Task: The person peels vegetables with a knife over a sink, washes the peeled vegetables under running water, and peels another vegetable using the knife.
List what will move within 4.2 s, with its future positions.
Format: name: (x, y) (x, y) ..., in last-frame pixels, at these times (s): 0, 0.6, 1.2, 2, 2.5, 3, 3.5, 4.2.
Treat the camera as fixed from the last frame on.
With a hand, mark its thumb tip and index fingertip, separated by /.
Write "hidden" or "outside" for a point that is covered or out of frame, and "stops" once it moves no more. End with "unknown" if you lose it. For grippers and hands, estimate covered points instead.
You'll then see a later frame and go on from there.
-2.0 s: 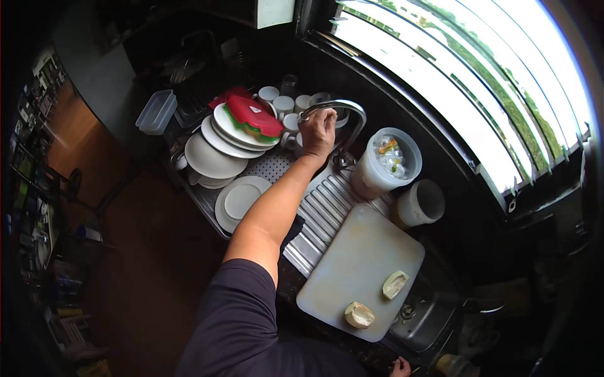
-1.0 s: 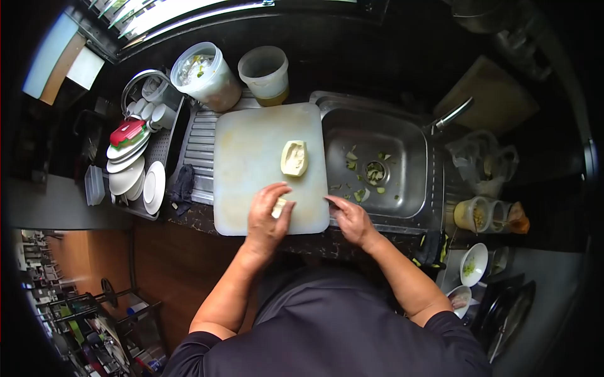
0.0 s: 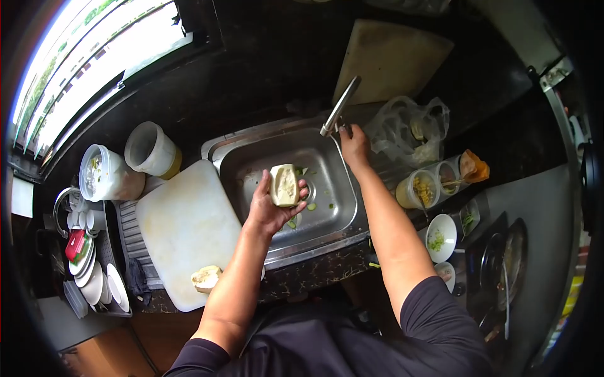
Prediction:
metal spoon: (298, 179) (311, 144) (309, 169) (312, 150) (313, 148) hidden hidden hidden
pale peeled vegetable half: (284, 185) (308, 161) (307, 159) (310, 156) (310, 159) (302, 161) (300, 154) (304, 158)
faucet lever handle: (343, 128) (336, 126) (328, 124) (328, 124) hidden hidden hidden hidden
left hand: (264, 170)/(293, 172) (295, 143)/(315, 145) (293, 144)/(312, 148) (295, 140)/(313, 140) (297, 141)/(312, 140) (292, 144)/(306, 148) (288, 138)/(306, 142) (287, 142)/(306, 142)
right hand: (341, 127)/(347, 127) (319, 153)/(315, 139) (312, 178)/(308, 166) (319, 158)/(316, 149) (321, 162)/(321, 154) (313, 185)/(314, 179) (315, 170)/(315, 159) (316, 176)/(317, 167)

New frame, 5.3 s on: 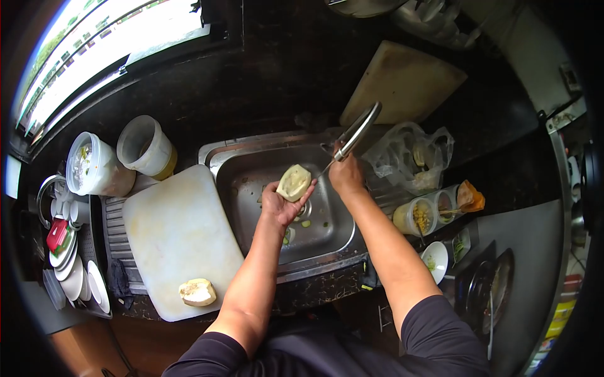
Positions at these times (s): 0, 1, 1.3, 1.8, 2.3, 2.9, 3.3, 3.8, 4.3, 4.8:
metal spoon: hidden hidden hidden hidden hidden (299, 208) hidden hidden hidden (212, 213)
pale peeled vegetable half: (293, 182) (293, 184) (295, 179) (299, 176) (300, 178) (302, 186) (298, 182) (310, 176) (307, 189) (161, 196)
faucet lever handle: (327, 149) (335, 145) (335, 145) (335, 145) (335, 145) (335, 145) (335, 145) (345, 153) (345, 150) (338, 146)
left hand: (277, 174)/(300, 170) (282, 174)/(296, 167) (281, 171)/(293, 165) (283, 165)/(298, 165) (288, 164)/(301, 165) (292, 176)/(306, 176) (286, 170)/(306, 170) (308, 174)/(310, 164) (308, 181)/(306, 175) (159, 192)/(158, 187)
right hand: (336, 155)/(339, 142) (304, 184)/(308, 177) (297, 203)/(299, 196) (300, 205)/(302, 198) (315, 195)/(317, 189) (307, 214)/(309, 207) (301, 219)/(305, 210) (342, 154)/(349, 152) (340, 150)/(348, 148) (225, 219)/(219, 203)

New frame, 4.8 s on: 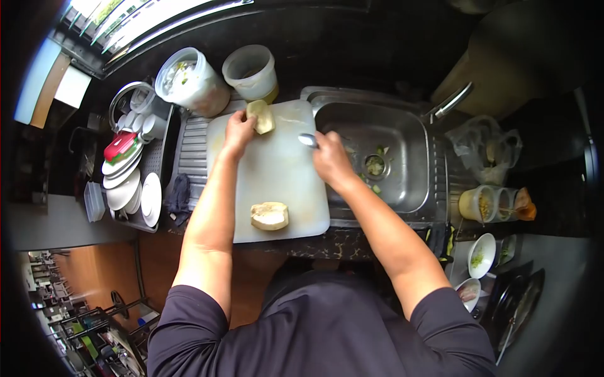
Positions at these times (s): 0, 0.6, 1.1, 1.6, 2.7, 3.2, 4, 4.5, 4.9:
metal spoon: (310, 141) (295, 141) stops
green-skinned vegetable half: (269, 216) (285, 208) (371, 175) (380, 172) (384, 184) (376, 172) (374, 162) (374, 175) (374, 169)
long dark kitchen knife: hidden (450, 197) (451, 198) (390, 188) (385, 161) (377, 167) (380, 161) (397, 148) (392, 158)
left hand: (258, 113)/(256, 110) (277, 207)/(277, 195) (367, 176)/(365, 162) (373, 175)/(372, 164) (372, 185)/(374, 172) (365, 176)/(363, 165) (367, 167)/(364, 155) (350, 155)/(373, 162) (356, 159)/(378, 160)
right hand: (321, 150)/(318, 134) (413, 218)/(413, 211) (448, 221)/(456, 209) (404, 239)/(409, 218) (395, 206)/(399, 190) (391, 215)/(394, 193) (393, 201)/(394, 186) (402, 194)/(400, 181) (408, 208)/(409, 192)

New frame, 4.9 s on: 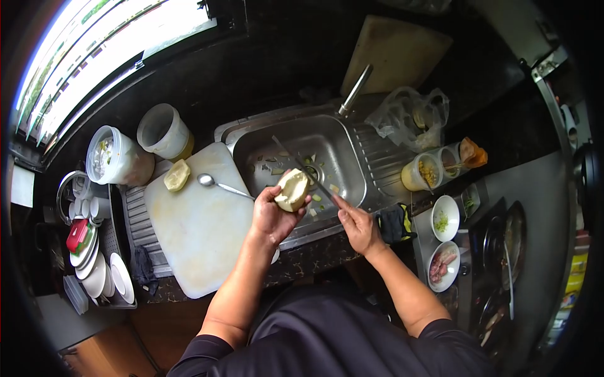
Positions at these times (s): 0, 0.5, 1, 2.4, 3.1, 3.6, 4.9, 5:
green-skinned vegetable half: (293, 189) (288, 179) (277, 170) (278, 183) (288, 192) (292, 202) (299, 208) (294, 200)
long dark kitchen knife: (308, 172) (301, 205) (278, 188) (295, 205) (290, 198) (310, 164) (297, 186) (288, 211)
left hand: (276, 184)/(298, 176) (272, 174)/(290, 166) (263, 169)/(283, 164) (279, 187)/(269, 174) (286, 197)/(279, 183) (289, 198)/(289, 186) (308, 227)/(311, 214) (303, 222)/(306, 214)
right hand: (342, 211)/(338, 195) (338, 237)/(335, 219) (313, 217)/(311, 198) (334, 233)/(333, 214) (329, 224)/(325, 207) (331, 191)/(330, 201) (331, 214)/(327, 197) (332, 231)/(327, 212)

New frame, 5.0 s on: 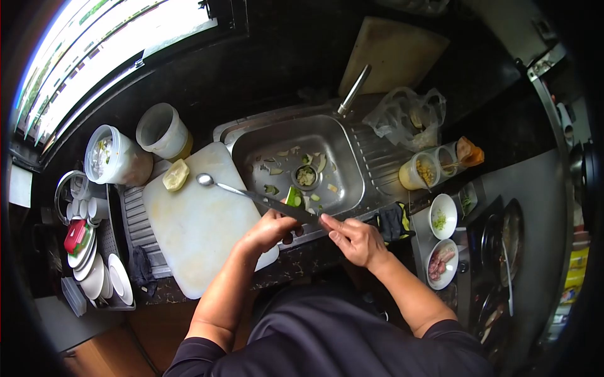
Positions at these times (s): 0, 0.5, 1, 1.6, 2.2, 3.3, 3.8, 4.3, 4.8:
green-skinned vegetable half: (293, 199) (299, 205) (306, 210) (277, 199) (287, 203) (300, 207) (281, 195) (278, 199) (288, 207)
long dark kitchen knife: (288, 209) (289, 197) (302, 167) (292, 205) (286, 169) (299, 163) (275, 187) (282, 198) (293, 167)
left hand: (303, 220)/(306, 212) (307, 223)/(310, 208) (312, 229)/(312, 211) (261, 191)/(283, 190) (271, 198)/(282, 185) (286, 205)/(297, 193) (272, 193)/(284, 192) (272, 198)/(280, 190) (276, 202)/(292, 198)
right hand: (332, 229)/(327, 210) (332, 225)/(328, 207) (320, 188)/(317, 185) (332, 234)/(328, 216) (319, 204)/(316, 186) (322, 199)/(321, 184) (313, 216)/(311, 198) (320, 222)/(316, 204) (317, 197)/(315, 188)

